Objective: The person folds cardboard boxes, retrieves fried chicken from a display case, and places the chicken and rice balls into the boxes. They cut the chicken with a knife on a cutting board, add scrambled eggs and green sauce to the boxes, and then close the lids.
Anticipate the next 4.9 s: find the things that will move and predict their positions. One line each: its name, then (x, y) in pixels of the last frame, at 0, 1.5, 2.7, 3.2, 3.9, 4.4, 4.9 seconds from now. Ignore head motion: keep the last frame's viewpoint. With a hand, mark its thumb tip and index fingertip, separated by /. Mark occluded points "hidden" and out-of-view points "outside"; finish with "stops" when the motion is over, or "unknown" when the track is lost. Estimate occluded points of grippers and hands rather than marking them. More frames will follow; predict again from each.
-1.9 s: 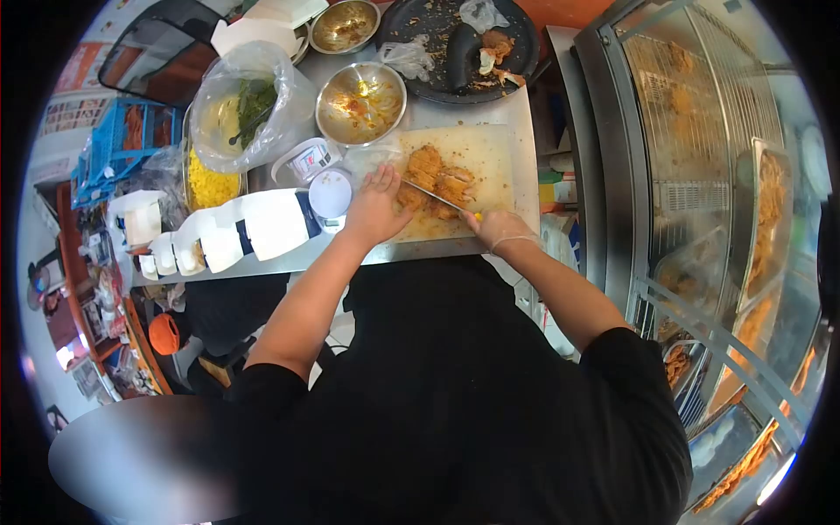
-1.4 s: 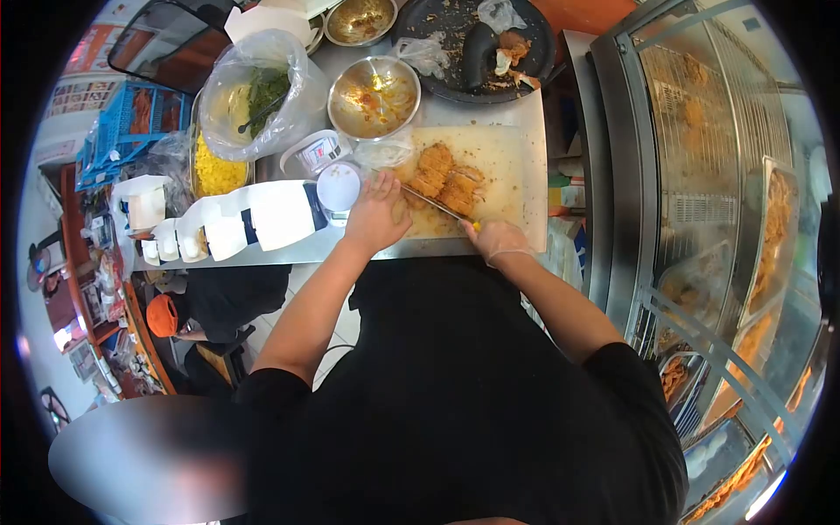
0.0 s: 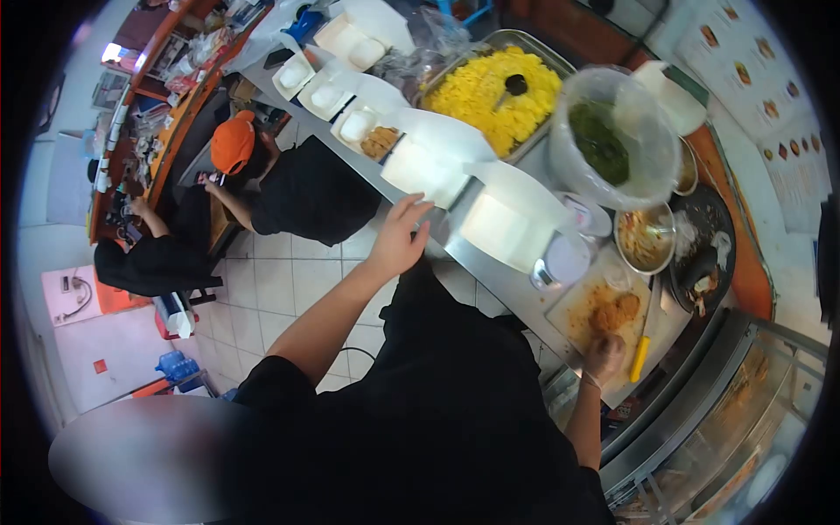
cut fried chicken portion: (608, 348) (339, 98) stops
cut fried chicken portion: (614, 312) (616, 309) (458, 134) (296, 81) hidden hidden hidden
left hand: (427, 221)/(433, 201) (339, 150)/(332, 151) (285, 106)/(292, 107) (279, 108)/(290, 106) (380, 214)/(375, 213) outside unknown
right hand: (600, 335)/(607, 329) (604, 317)/(642, 295) (408, 119)/(420, 110) (276, 78)/(284, 70) (435, 392)/(435, 392) (407, 422)/(417, 422) (403, 381)/(401, 383)

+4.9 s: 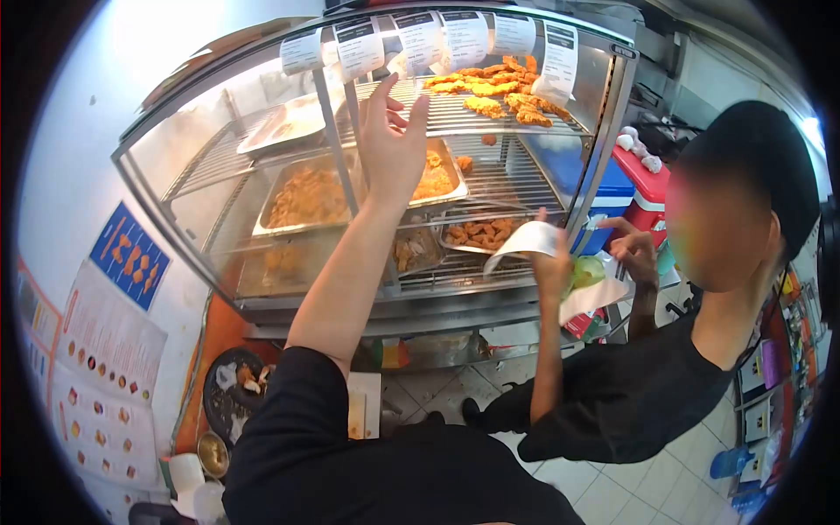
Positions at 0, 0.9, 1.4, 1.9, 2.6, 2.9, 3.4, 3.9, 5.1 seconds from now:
left hand: (425, 96)/(400, 78) (388, 82)/(376, 80) (432, 416)/(430, 416) outside unknown
right hand: (534, 487)/(537, 485) (546, 426)/(552, 423) (507, 440)/(508, 439) outside outside unknown

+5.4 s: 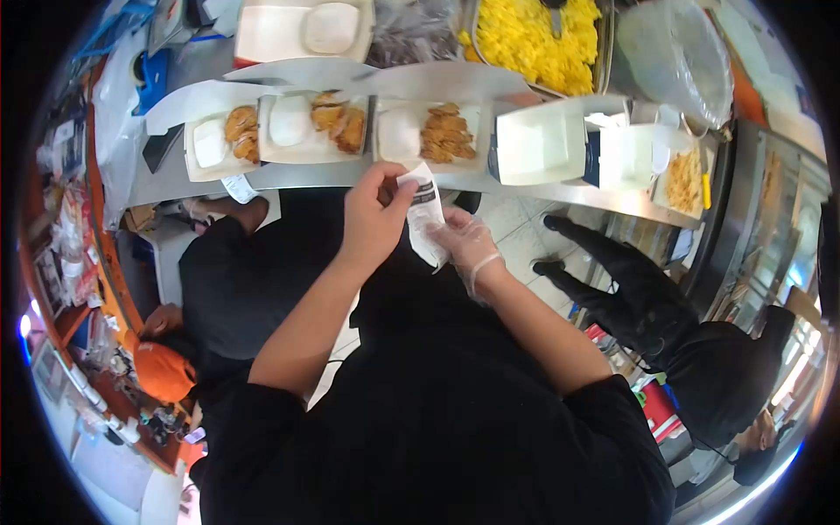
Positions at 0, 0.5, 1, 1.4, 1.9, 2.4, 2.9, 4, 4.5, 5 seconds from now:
white paper order receipt: (425, 213) (408, 189) (401, 181) stops
black serving scoop: outside outside outside outside outside outside outside (349, 91) outside outside
left hand: (407, 180)/(403, 168) (409, 173)/(410, 169) (386, 206)/(397, 188) (348, 242)/(347, 227) (361, 271)/(357, 261) (334, 260)/(332, 249) (327, 234)/(325, 223) (278, 166)/(295, 162) (275, 201)/(286, 193) (271, 231)/(283, 222)
right hand: (434, 214)/(439, 199) (421, 190)/(417, 189) (567, 37)/(565, 33) outside/(541, 2) outside outside outside (358, 105)/(365, 47) outside outside

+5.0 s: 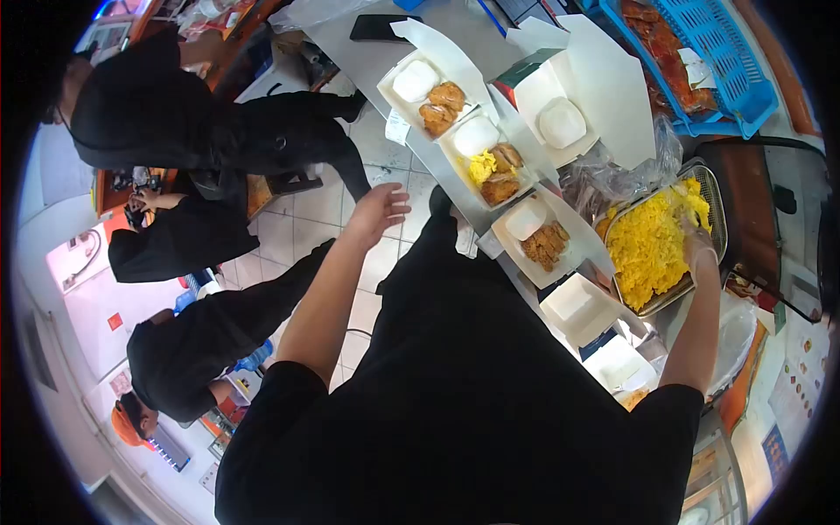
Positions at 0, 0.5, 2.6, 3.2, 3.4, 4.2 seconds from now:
black serving scoop: (688, 220) (561, 149) hidden hidden hidden (691, 225)
left hand: (391, 182)/(401, 183) (380, 109)/(385, 102) (385, 157)/(396, 156) (401, 142)/(414, 139) (436, 150)/(448, 147) (653, 341)/(658, 332)
right hand: (682, 211)/(688, 216) (527, 132)/(526, 141) (684, 13)/(697, 26) unknown

